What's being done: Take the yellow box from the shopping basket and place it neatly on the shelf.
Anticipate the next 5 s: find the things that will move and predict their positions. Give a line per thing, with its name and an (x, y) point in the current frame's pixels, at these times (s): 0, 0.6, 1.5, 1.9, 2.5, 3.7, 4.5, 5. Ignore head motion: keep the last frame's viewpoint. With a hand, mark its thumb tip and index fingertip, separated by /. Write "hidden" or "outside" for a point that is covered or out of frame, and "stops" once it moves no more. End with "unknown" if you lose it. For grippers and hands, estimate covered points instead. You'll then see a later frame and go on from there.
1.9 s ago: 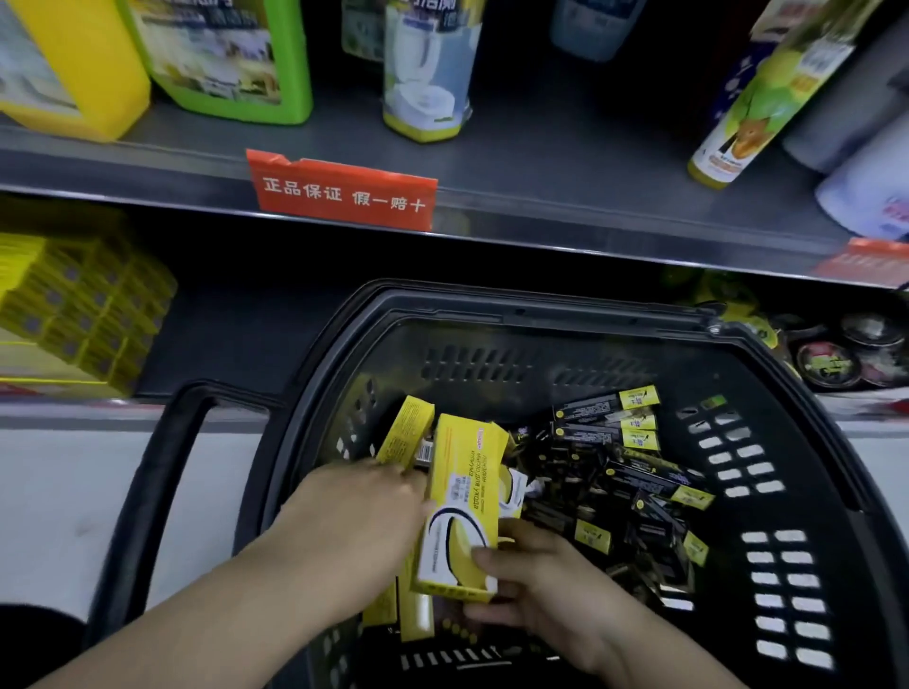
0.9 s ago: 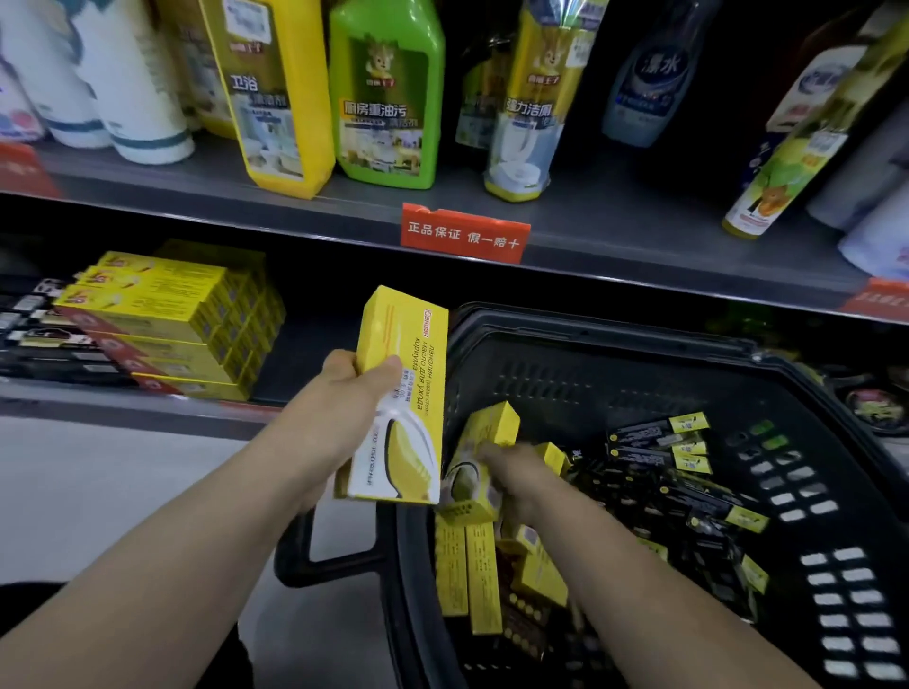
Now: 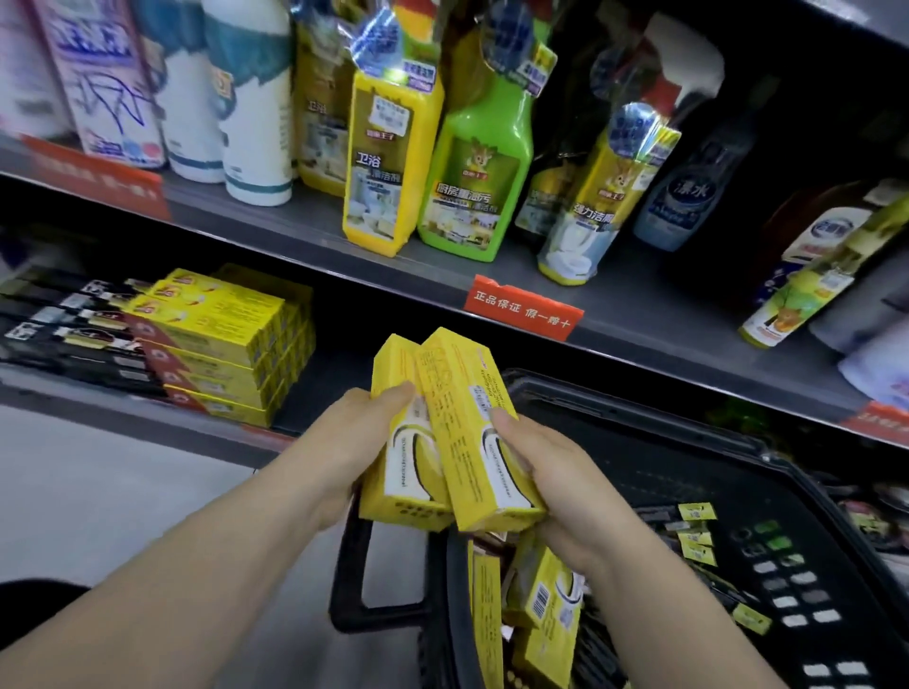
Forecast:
yellow shoe-polish box: (402, 433) (165, 398) (203, 380) (248, 385) (334, 380) (332, 391) stops
yellow shoe-polish box: (479, 429) (333, 396) (323, 417) stops
yellow shoe-polish box: (531, 582) (531, 582) (531, 582) (531, 582) (531, 582) (531, 582) (575, 569) (550, 491)
left hand: (415, 381)/(409, 402) (171, 363)/(144, 378) (201, 356)/(184, 358) (240, 360)/(232, 360) (243, 408)/(236, 381) (535, 489)/(548, 473) (566, 506)/(531, 452) (567, 492)/(555, 470)
right hand: (486, 413)/(460, 421) (335, 389)/(344, 371) (340, 433)/(351, 398) (261, 398)/(244, 380) (339, 387)/(340, 353) (543, 494)/(538, 488) (582, 591)/(571, 575) (556, 594)/(564, 595)

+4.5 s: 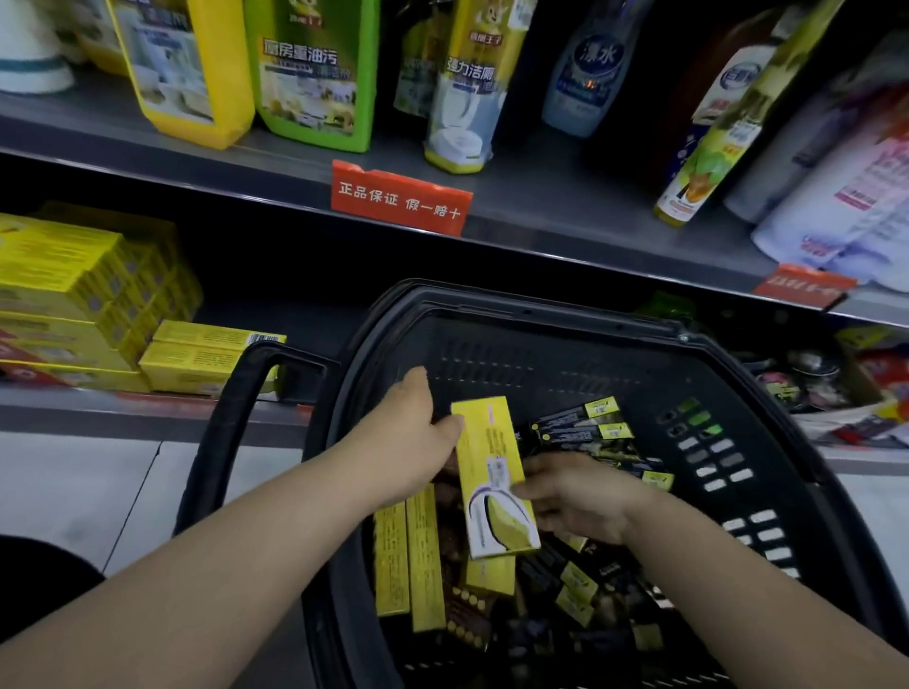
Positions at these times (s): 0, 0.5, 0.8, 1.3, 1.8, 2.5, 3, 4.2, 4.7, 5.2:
yellow shoe-polish box: (493, 476) (453, 401) (446, 399) (446, 408) (375, 434) (77, 340) (12, 382) (174, 319) (237, 290) (210, 292)
yellow shoe-polish box: (490, 571) (493, 530) (497, 533) (528, 406) (469, 436) (195, 315) (217, 279) hidden (225, 318) (225, 318)
left hand: (466, 411)/(431, 364) (462, 395)/(448, 375) (456, 392)/(441, 374) (461, 370)/(428, 363) (430, 380)/(432, 379) (32, 297)/(114, 306) outside/(32, 360) (137, 322)/(163, 327) (146, 351)/(157, 334) (164, 324)/(175, 313)
right hand: (503, 496)/(493, 483) (487, 505)/(499, 504) (486, 542)/(503, 520) (512, 435)/(527, 399) (467, 401)/(469, 305) (232, 334)/(238, 331) (248, 281)/(253, 287) (198, 322)/(210, 330) (248, 298)/(256, 268) (254, 304)/(254, 299)

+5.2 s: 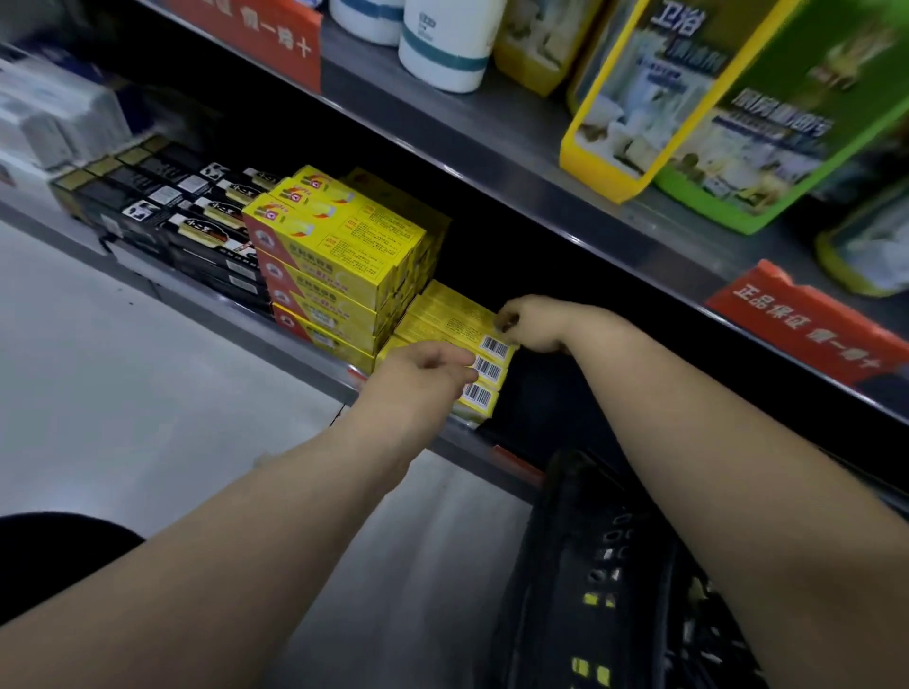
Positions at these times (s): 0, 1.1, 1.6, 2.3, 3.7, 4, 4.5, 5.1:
yellow shoe-polish box: hidden outside outside (744, 613) (438, 483) (349, 450) (388, 407) (423, 374)
yellow shoe-polish box: outside outside outside outside (530, 510) (502, 410) (513, 347) (479, 294)
left hand: (466, 364)/(481, 358) outside outside/(782, 592) (736, 519)/(691, 504) (568, 454)/(492, 388) (394, 374)/(399, 397) (395, 370)/(364, 362) (426, 351)/(393, 345)
right hand: (502, 333)/(494, 322) outside/(608, 645) outside/(814, 662) (561, 652)/(584, 584) (557, 387)/(585, 306) (554, 344)/(552, 370) (548, 342)/(562, 312) (501, 313)/(513, 282)

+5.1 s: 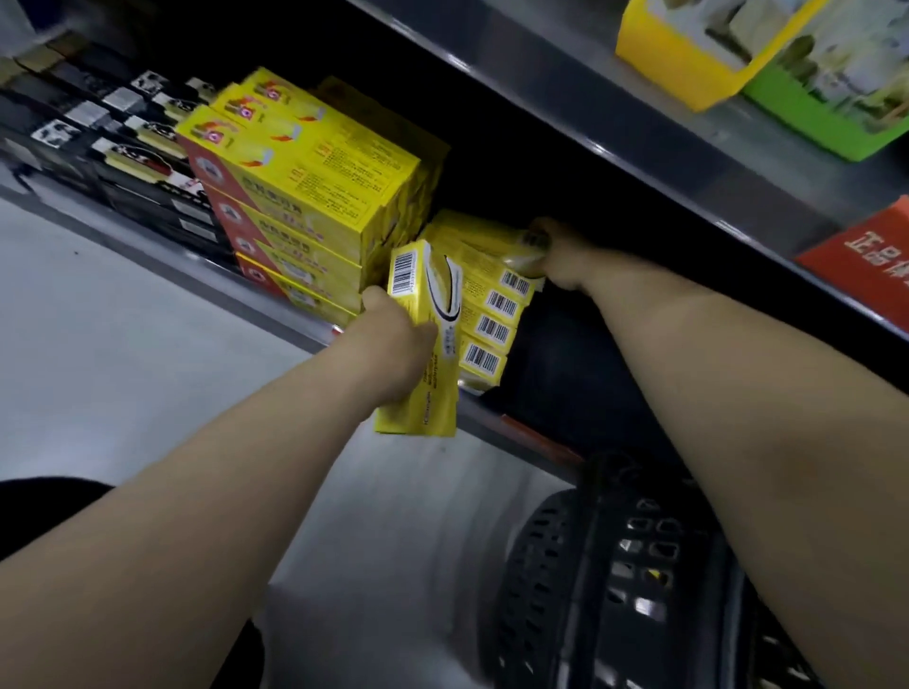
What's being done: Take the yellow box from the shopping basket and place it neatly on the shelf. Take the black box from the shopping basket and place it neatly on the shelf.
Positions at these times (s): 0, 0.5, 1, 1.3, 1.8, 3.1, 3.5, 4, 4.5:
yellow shoe-polish box: (423, 341) (434, 326) (499, 351) (532, 259) (490, 214) (506, 234) stops
left hand: (427, 313)/(386, 304) (433, 303)/(409, 287) (499, 336)/(474, 279) (477, 341)/(448, 270) (465, 374)/(446, 336) outside outside outside outside
right hand: (512, 263)/(526, 225) (511, 283)/(500, 232) (489, 359)/(491, 309) (550, 249)/(563, 222) (520, 244)/(518, 211) (850, 688)/(835, 683) outside outside outside

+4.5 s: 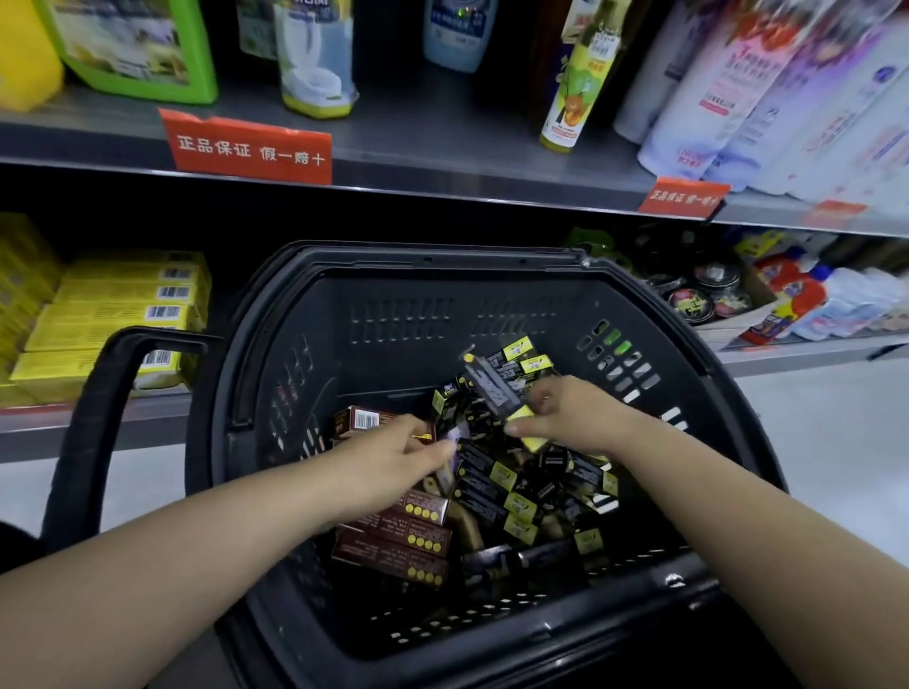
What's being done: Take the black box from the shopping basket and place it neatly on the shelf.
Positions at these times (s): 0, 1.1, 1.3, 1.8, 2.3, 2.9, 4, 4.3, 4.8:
slim black box with yellow end: (501, 399) (424, 451) (423, 454) (413, 445) (410, 446) (406, 437) (400, 422) (397, 419) (422, 425)
slim black box with yellow end: hidden (467, 468) (459, 452) (443, 440) (440, 440) (436, 431) (435, 415) (430, 413) (455, 422)
slim black box with yellow end: hidden hidden hidden hidden hidden (521, 448) (467, 419) (460, 418) (485, 428)
left hand: (459, 439)/(446, 425) (463, 443)/(436, 442) (468, 474)/(449, 437) (442, 458)/(442, 426) (439, 454)/(441, 427) (439, 423)/(437, 408) (470, 440)/(443, 398) (461, 432)/(431, 397) (483, 440)/(455, 406)
right hand: (501, 431)/(528, 418) (462, 409)/(471, 420) (486, 364)/(470, 386) (548, 496)/(536, 443) (542, 489)/(538, 476) (512, 401)/(504, 393) (478, 342)/(435, 362) (538, 496)/(529, 475) (597, 515)/(571, 490)

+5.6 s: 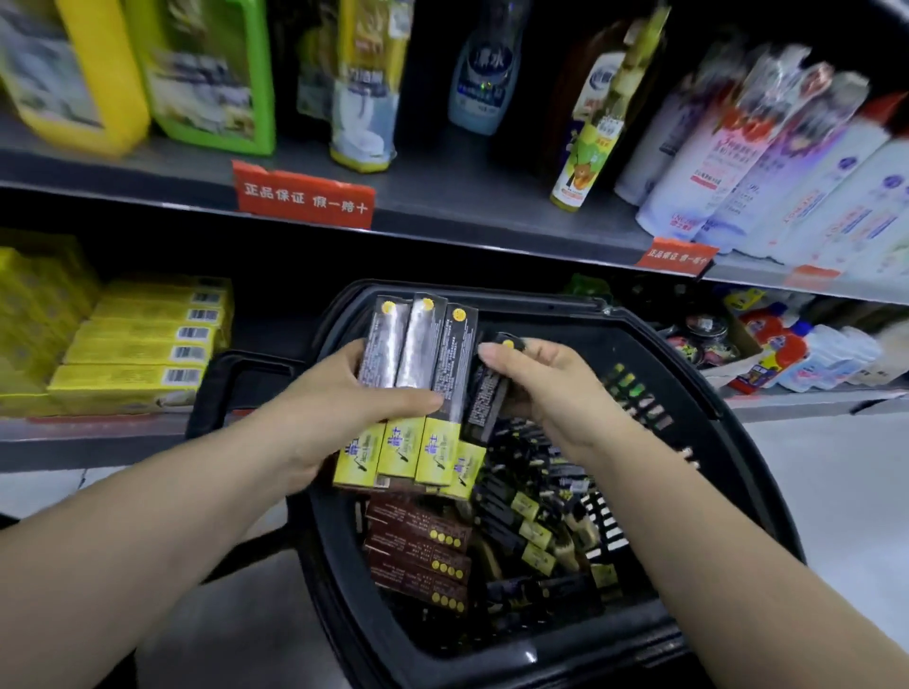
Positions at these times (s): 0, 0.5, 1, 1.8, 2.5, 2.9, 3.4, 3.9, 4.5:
slim black box with yellow end: (372, 392) (152, 370) (181, 402) (36, 374) (75, 372) (104, 370) (97, 372) (104, 367) (128, 369)
slim black box with yellow end: (412, 386) (194, 352) (214, 373) (75, 355) (110, 356) (139, 355) (129, 357) (138, 352) (167, 354)
slim black box with yellow end: (447, 395) (228, 346) (246, 354) (101, 341) (134, 345) (170, 347) (278, 349) (265, 375) (231, 349)
slim black box with yellow end: (481, 415) (304, 307) (266, 290) (258, 380) (248, 386) (189, 350) stops
left hand: (452, 407)/(409, 348) (232, 351)/(204, 340) (240, 357)/(244, 365) (106, 346)/(72, 343) (140, 350)/(105, 346) (165, 354)/(138, 340) (156, 351)/(113, 341) (163, 342)/(120, 333) (186, 346)/(162, 338)
right hand: (469, 356)/(483, 362) (359, 263)/(375, 289) (300, 300)/(338, 285) (298, 370)/(293, 368) (296, 397)/(274, 381) (161, 338)/(151, 300) (271, 346)/(295, 338) (298, 405)/(280, 361) (162, 346)/(151, 302)

